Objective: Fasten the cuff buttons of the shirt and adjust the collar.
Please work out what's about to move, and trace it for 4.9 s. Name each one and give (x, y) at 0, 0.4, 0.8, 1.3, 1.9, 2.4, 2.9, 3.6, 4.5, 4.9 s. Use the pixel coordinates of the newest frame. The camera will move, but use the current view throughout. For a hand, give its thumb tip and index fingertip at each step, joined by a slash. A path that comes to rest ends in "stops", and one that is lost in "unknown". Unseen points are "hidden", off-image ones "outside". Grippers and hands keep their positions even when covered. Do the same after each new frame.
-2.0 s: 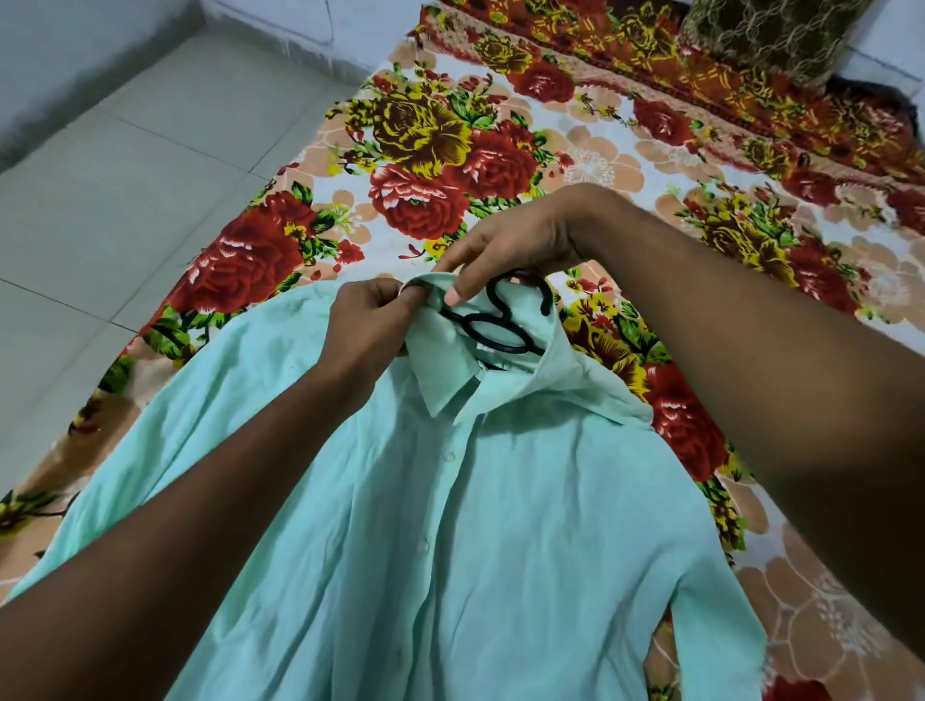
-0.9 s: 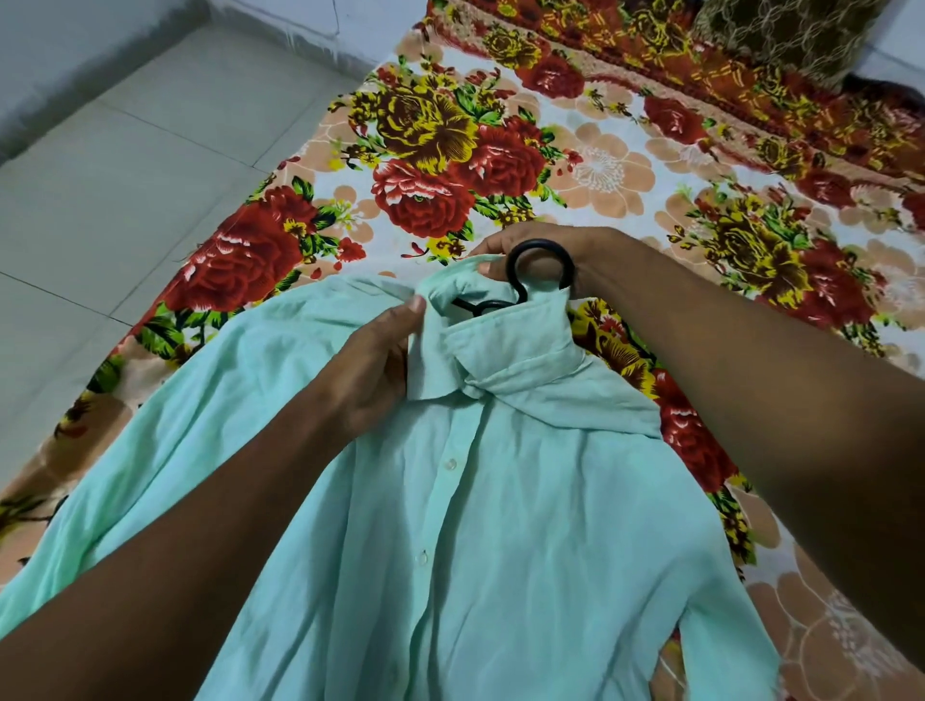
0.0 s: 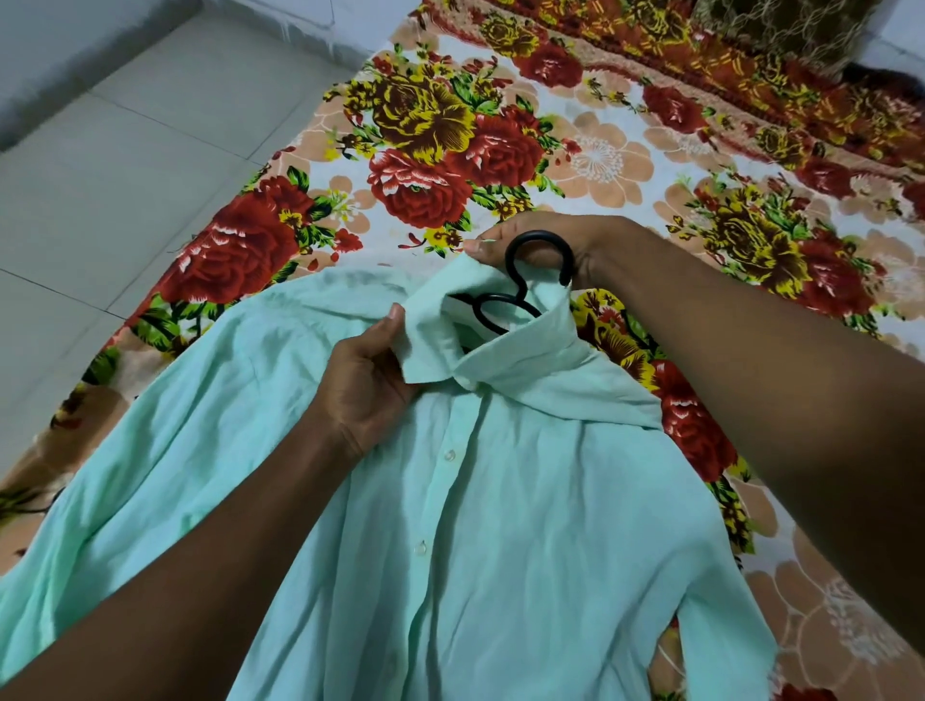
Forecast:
mint green shirt: (426, 517) (426, 518) (440, 510) (445, 509) (441, 515) stops
black plastic hanger: (506, 306) (505, 309) (509, 310) (517, 295) (517, 307) (514, 309) (517, 315) (497, 341) (515, 314) (515, 313)
left hand: (410, 315)/(438, 308) (411, 319)/(438, 322) (431, 260)/(440, 235) (513, 266)/(482, 285) (501, 268)/(491, 282) (492, 255)/(497, 269) (514, 271)/(523, 290) (513, 259)/(503, 280) (506, 227)/(461, 267) (502, 220)/(458, 272)
right hand: (468, 252)/(471, 283) (468, 261)/(467, 281) (522, 298)/(506, 280) (576, 308)/(573, 301) (581, 325)/(566, 318) (604, 355)/(584, 340) (539, 302)/(546, 319) (589, 339)/(572, 323) (579, 379)/(574, 354) (566, 403)/(555, 373)

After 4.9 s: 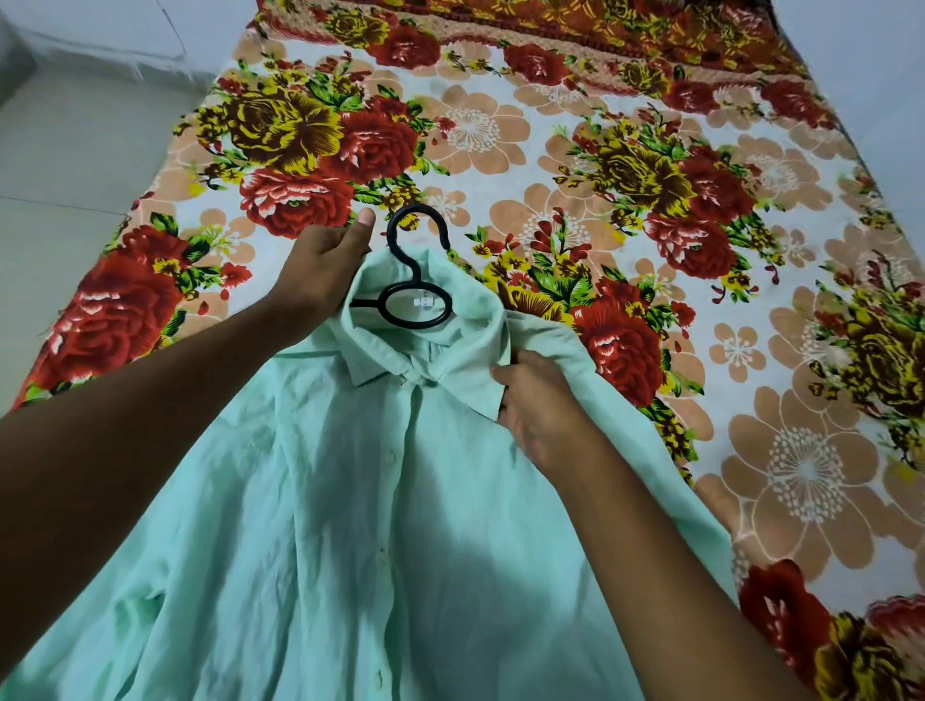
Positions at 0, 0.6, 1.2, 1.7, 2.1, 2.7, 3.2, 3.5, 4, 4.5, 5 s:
mint green shirt: (393, 517) (391, 510) (393, 516) (390, 519) (391, 523) (390, 536) (386, 547) (382, 572) (379, 585) (381, 584) (388, 590)
black plastic hanger: (415, 301) (414, 305) (415, 308) (415, 312) (414, 318) (421, 363) (414, 421) (409, 458) (408, 461) (408, 435) (422, 370)
left hand: (373, 213)/(344, 275) (372, 215)/(346, 295) (370, 219)/(354, 297) (371, 220)/(352, 299) (383, 232)/(369, 294) (386, 356)/(383, 328) (320, 407)/(357, 382) (315, 431)/(363, 379) (338, 470)/(354, 404) (356, 442)/(365, 387) (321, 367)/(349, 347)
right hand: (491, 372)/(473, 347) (494, 302)/(494, 300) (488, 310)/(479, 299) (516, 320)/(506, 289) (443, 315)/(461, 277) (444, 319)/(450, 310) (522, 395)/(505, 377) (518, 454)/(499, 431) (479, 472)/(482, 411) (483, 410)/(472, 400) (494, 397)/(466, 359)

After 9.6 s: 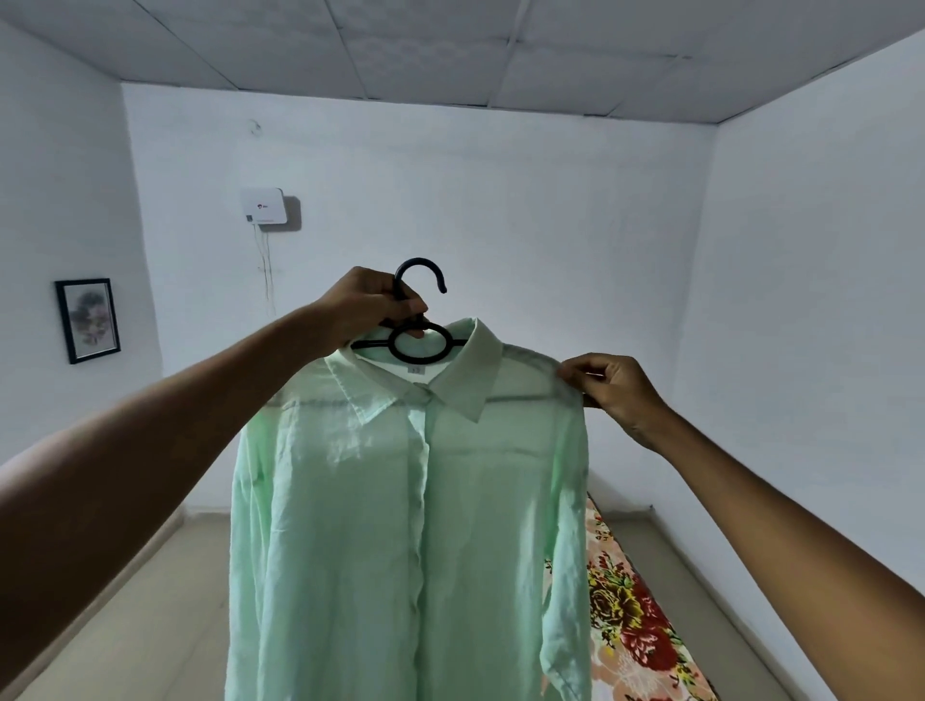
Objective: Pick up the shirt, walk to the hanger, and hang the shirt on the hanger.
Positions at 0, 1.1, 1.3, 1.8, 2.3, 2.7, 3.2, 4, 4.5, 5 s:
mint green shirt: (412, 528) (412, 569) (409, 573) outside hidden hidden hidden hidden hidden hidden
black plastic hanger: (419, 340) (417, 348) (396, 363) outside hidden hidden hidden hidden hidden hidden
left hand: (421, 308)/(416, 313) (383, 321)/(377, 309) (306, 396)/(312, 372) outside unknown
right hand: (564, 371)/(554, 368) (479, 366)/(473, 354) (459, 379)/(454, 365) (80, 540)/(78, 523) unknown

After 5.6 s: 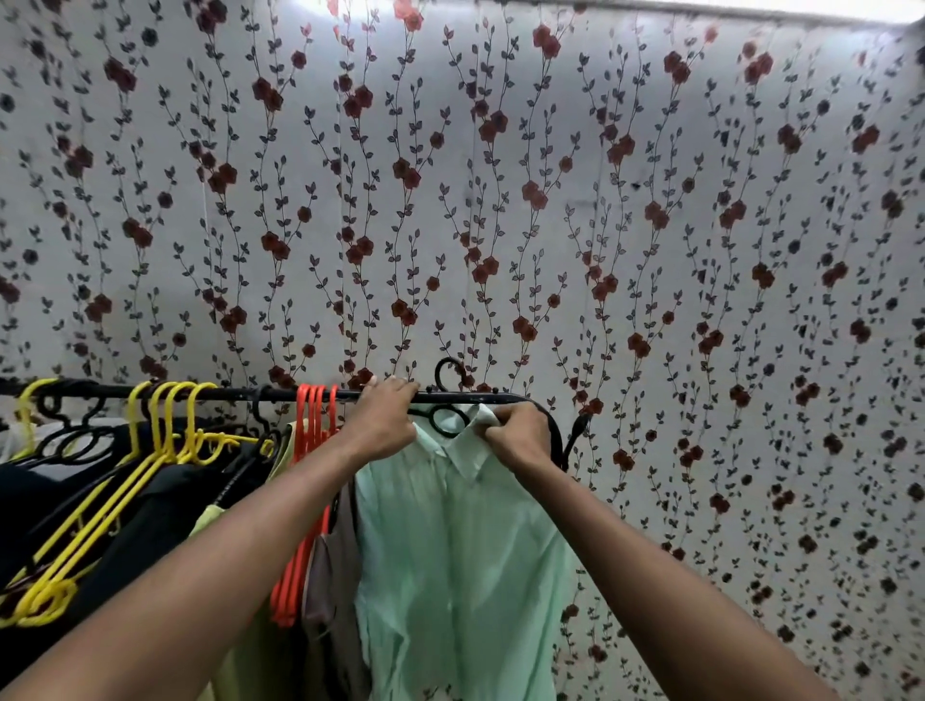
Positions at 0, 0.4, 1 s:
mint green shirt: (460, 571) (471, 589) (501, 639)
black plastic hanger: (448, 418) (462, 450) (469, 454)
left hand: (404, 417)/(418, 374) (398, 428)/(417, 366) (440, 488)/(430, 418)
right hand: (479, 429)/(476, 423) (496, 464)/(492, 458) (510, 455)/(508, 456)

